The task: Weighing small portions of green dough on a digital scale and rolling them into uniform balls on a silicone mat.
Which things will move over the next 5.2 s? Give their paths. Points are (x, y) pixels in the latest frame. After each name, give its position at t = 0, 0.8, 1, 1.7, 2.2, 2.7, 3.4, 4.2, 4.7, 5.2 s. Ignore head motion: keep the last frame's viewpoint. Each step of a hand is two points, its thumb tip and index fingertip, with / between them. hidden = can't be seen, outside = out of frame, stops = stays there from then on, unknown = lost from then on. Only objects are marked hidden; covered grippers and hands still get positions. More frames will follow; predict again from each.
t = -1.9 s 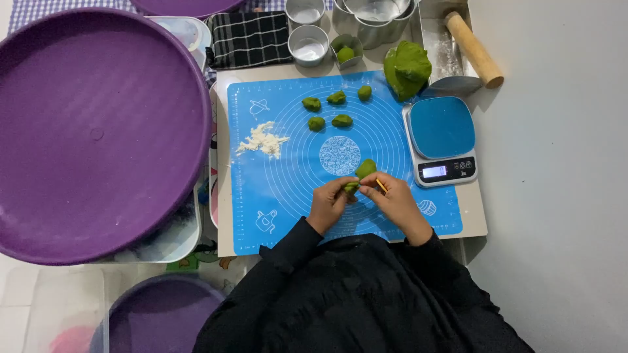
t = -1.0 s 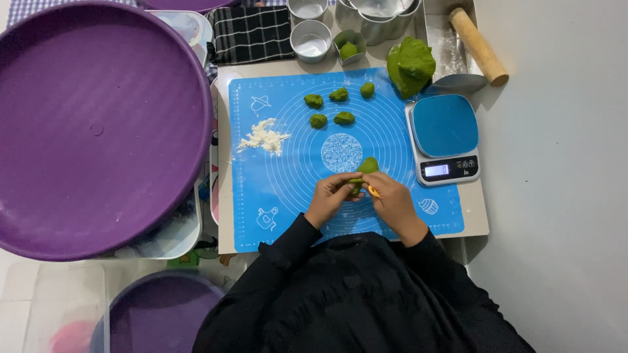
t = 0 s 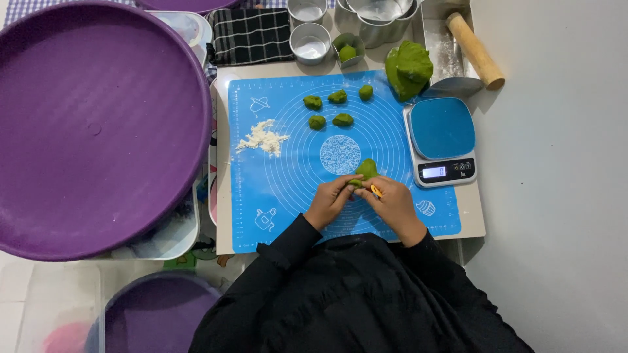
yellow plastic dough scraper: (377, 192) (380, 192) (386, 190) (378, 190) (376, 196) (369, 198) (375, 195) (376, 191) (383, 198) (373, 205)
small green dough ball: (355, 183) (359, 180) (362, 182) (358, 184) (357, 183) (349, 181) (353, 183) (348, 192) (329, 181) (333, 180)
left hand: (351, 186)/(363, 175) (352, 182)/(364, 168) (362, 188)/(367, 168) (351, 187)/(363, 170) (353, 186)/(362, 172) (350, 179)/(358, 167) (355, 186)/(363, 169) (359, 190)/(363, 197) (348, 178)/(342, 182) (333, 173)/(344, 159)
right hand: (358, 190)/(361, 185) (360, 189)/(366, 167) (363, 184)/(367, 173) (354, 188)/(362, 178) (358, 189)/(361, 185) (354, 192)/(354, 180) (356, 187)/(355, 180) (357, 189)/(369, 194) (362, 191)/(368, 198) (353, 200)/(358, 203)

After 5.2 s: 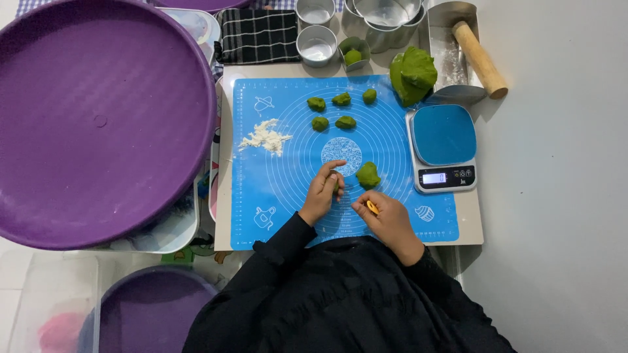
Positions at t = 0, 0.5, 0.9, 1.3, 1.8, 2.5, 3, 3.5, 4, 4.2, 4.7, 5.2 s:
yellow plastic dough scraper: (373, 208) (368, 211) (365, 212) (364, 212) (360, 215) (355, 216) (355, 212) (358, 186) (360, 188) (355, 194) (364, 186) (362, 194)
small green dough ball: (334, 182) (334, 181) (326, 178) (334, 185) (329, 184) (322, 181) (334, 179) (347, 178) (343, 183) (343, 183) (345, 182) (331, 177)
left hand: (334, 175)/(345, 162) (329, 174)/(343, 163) (335, 175)/(339, 164) (329, 172)/(328, 148) (324, 174)/(318, 147) (333, 177)/(331, 165) (324, 172)/(335, 169) (336, 185)/(348, 157) (344, 180)/(352, 166) (339, 178)/(348, 170) (351, 186)/(359, 170) (325, 168)/(339, 168)
right hand: (353, 202)/(357, 206) (347, 208)/(351, 208) (345, 209)/(348, 208) (344, 210)/(347, 207) (341, 215)/(342, 207) (337, 218)/(338, 205) (338, 214)/(341, 197) (341, 186)/(347, 169) (350, 181)/(347, 167) (338, 192)/(338, 164) (344, 185)/(348, 165) (344, 194)/(343, 177)

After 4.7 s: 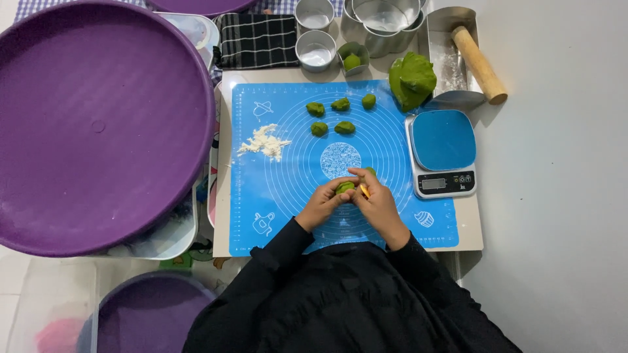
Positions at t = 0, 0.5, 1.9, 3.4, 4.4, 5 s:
yellow plastic dough scraper: (364, 191) (362, 199) (365, 210) (360, 202) (368, 204) (356, 201)
small green dough ball: (345, 187) (331, 182) hidden (369, 123) stops
left hand: (351, 192)/(359, 175) (325, 173)/(339, 173) (308, 169)/(327, 169) (336, 181)/(324, 150) (359, 206)/(356, 194) (358, 203)/(360, 194)
right hand: (344, 190)/(348, 171) (344, 199)/(342, 183) (329, 217)/(330, 195) (363, 131)/(368, 117) (373, 175)/(365, 160) (354, 188)/(349, 182)

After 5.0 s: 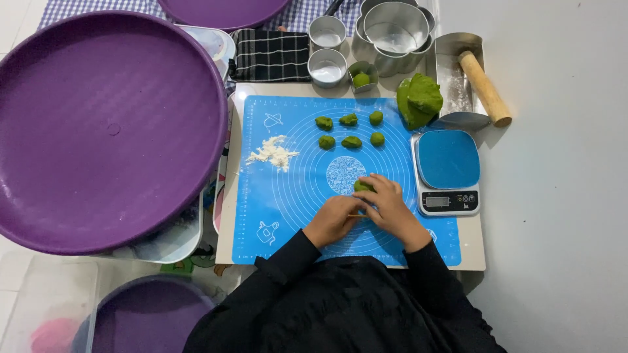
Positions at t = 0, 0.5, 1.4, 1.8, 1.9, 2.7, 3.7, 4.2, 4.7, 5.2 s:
yellow plastic dough scraper: (361, 216) (375, 215) (413, 221) (393, 225) (393, 225) (402, 203) (381, 203) (381, 200) (387, 198) (410, 197)
medium green dough lump: (364, 186) (369, 191) (372, 192) (373, 190) (372, 185) (370, 205) (375, 198) stops
left hand: (363, 218)/(365, 209) (363, 217)/(362, 202) (368, 211)/(374, 173) (369, 198)/(374, 178) (367, 192)/(371, 174) (376, 211)/(375, 197) (370, 208)/(367, 201) (370, 208)/(367, 200) (366, 198)/(366, 192) (363, 189)/(362, 181)
right hand: (360, 203)/(355, 197) (375, 212)/(384, 199) (403, 215)/(403, 208) (388, 212)/(392, 195) (388, 212)/(391, 195) (407, 195)/(422, 189) (383, 196)/(389, 198) (383, 191)/(389, 193) (394, 187)/(401, 184) (403, 194)/(399, 184)

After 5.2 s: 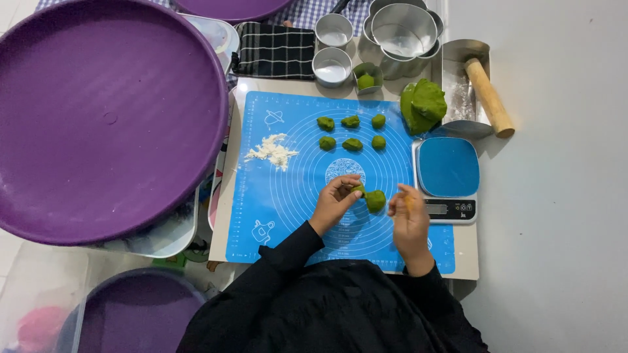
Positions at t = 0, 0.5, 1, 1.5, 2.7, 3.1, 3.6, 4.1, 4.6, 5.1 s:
yellow plastic dough scraper: (408, 203) (379, 211) (464, 181) (447, 179) (410, 217) (391, 204) (379, 202) (381, 199) (395, 208) (382, 209)
small green dough wedge: (357, 190) (363, 199) (447, 176) (447, 164) stops
left hand: (361, 191)/(360, 182) (367, 202)/(361, 185) (366, 200)/(368, 179) (364, 199)/(368, 181) (365, 202)/(376, 189) (375, 212)/(374, 200) (367, 208)/(367, 206) (362, 206)/(360, 208) (359, 193)/(362, 181) (367, 201)/(367, 195)
right hand: (402, 199)/(398, 188) (356, 210)/(366, 194) (457, 175)/(452, 169) (438, 171)/(445, 170) (404, 207)/(384, 210) (432, 203)/(399, 207) (406, 198)/(385, 210) (394, 196)/(379, 208) (400, 189)/(394, 206) (364, 204)/(368, 199)

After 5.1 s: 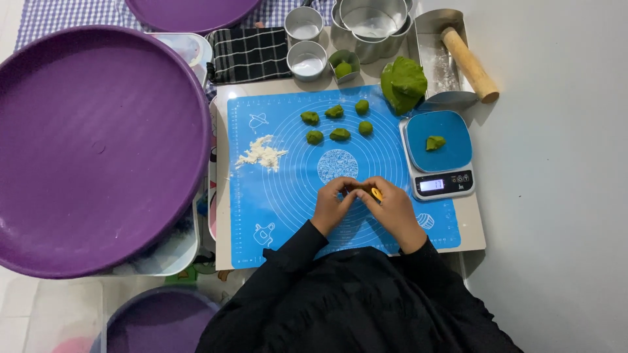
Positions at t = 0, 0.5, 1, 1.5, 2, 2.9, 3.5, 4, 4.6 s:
yellow plastic dough scraper: (377, 195) (419, 176) (456, 148) (477, 149) (474, 136) (374, 192) (391, 172) (381, 193) (368, 196)
medium green dough lump: (372, 191) (372, 191) (372, 191) (372, 191) (372, 191) (377, 177) (381, 166) stops
tiny green dough piece: (355, 189) (400, 162) (443, 136) (440, 127) (440, 127) (358, 186) (358, 188) (366, 199) hidden
left hand: (361, 189)/(360, 183) (370, 198)/(365, 171) (369, 198)/(370, 183) (368, 196)/(370, 183) (367, 193)/(369, 181) (363, 190)/(360, 183) (361, 192)/(362, 187) (366, 200)/(365, 199) (365, 198)/(361, 198)
right hand: (358, 192)/(362, 187) (394, 175)/(399, 175) (441, 147)/(445, 144) (467, 143)/(467, 143) (462, 130)/(464, 132) (363, 195)/(358, 186) (376, 175)/(385, 158) (407, 190)/(375, 195) (392, 182)/(378, 196)

